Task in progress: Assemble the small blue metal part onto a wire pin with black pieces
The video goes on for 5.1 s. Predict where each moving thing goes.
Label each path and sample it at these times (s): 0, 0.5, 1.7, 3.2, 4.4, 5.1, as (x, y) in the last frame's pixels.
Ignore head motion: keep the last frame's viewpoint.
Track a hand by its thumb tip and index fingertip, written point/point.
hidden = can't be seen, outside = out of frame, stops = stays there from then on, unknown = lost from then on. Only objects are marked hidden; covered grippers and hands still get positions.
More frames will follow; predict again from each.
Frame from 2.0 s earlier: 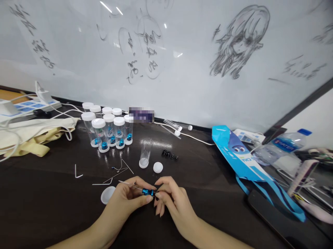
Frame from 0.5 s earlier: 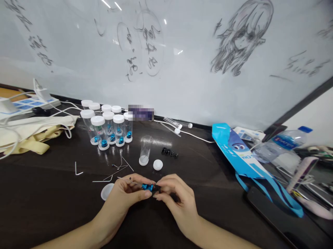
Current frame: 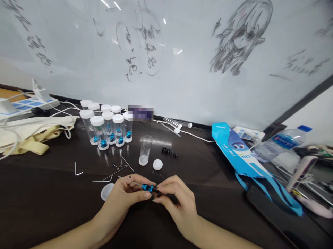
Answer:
right hand: (157, 197)/(156, 195) (158, 196)/(157, 194) (158, 192)/(156, 183) (158, 195)/(154, 193) (157, 193)/(155, 188) (154, 197)/(154, 186)

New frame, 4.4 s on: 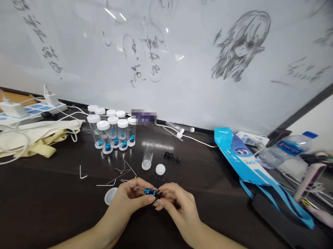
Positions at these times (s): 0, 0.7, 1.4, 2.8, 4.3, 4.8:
right hand: (160, 199)/(158, 194) (157, 203)/(158, 191) (157, 200)/(157, 197) (159, 200)/(160, 197) (163, 196)/(160, 191) (167, 194)/(159, 196)

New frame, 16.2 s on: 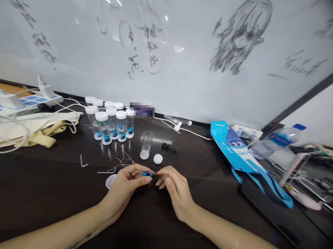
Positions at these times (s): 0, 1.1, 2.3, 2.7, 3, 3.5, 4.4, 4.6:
right hand: (168, 178)/(156, 177) (156, 183)/(156, 179) (164, 178)/(156, 178) stops

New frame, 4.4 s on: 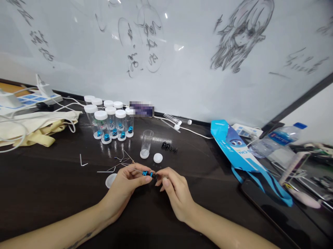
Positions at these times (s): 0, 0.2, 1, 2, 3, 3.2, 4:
right hand: (163, 179)/(155, 178) (164, 179)/(156, 174) (164, 179)/(156, 175) (158, 180)/(155, 179) (165, 179)/(155, 178) (165, 179)/(156, 177) (156, 183)/(155, 181)

